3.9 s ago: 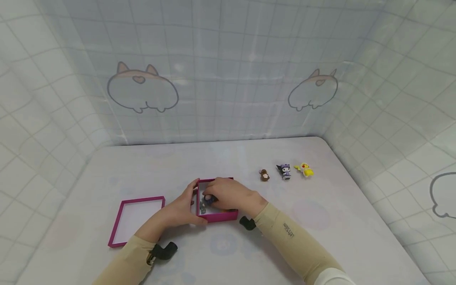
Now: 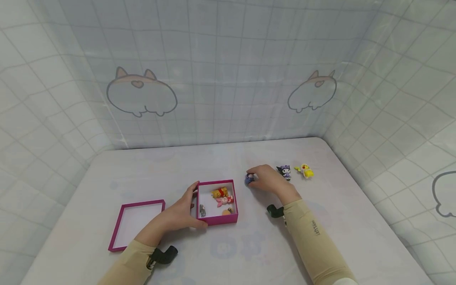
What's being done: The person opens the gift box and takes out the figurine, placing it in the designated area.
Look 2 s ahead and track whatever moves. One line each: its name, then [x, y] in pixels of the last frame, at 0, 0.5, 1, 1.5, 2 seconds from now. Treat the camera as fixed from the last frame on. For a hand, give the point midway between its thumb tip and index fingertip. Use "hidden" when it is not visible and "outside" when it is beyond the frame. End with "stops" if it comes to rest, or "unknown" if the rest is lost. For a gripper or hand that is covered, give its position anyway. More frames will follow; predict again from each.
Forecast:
right hand: [242, 180] [240, 181] [241, 177] [232, 176] [211, 192]

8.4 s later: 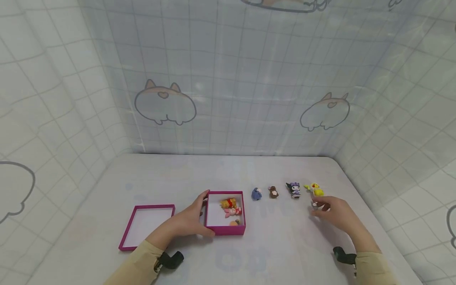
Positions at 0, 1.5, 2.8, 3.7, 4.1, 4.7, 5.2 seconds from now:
small grey animal figurine: [315, 205] [328, 215] stops
right hand: [307, 209] [322, 220] [281, 191] [235, 198] [225, 202] [217, 207] [217, 208]

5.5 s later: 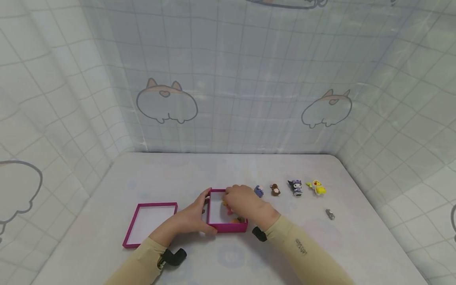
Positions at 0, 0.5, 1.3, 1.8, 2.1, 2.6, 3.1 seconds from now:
right hand: [223, 209] [223, 209] [220, 211] [224, 205] [222, 205] [216, 204] [222, 198]

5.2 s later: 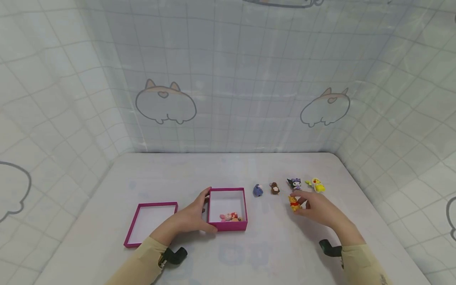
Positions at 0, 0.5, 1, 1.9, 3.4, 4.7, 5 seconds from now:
Winnie the Pooh figurine: [294, 203] [303, 209] [307, 211] [308, 212] stops
right hand: [287, 207] [297, 213] [300, 215] [301, 216] [277, 199] [226, 210] [226, 212]

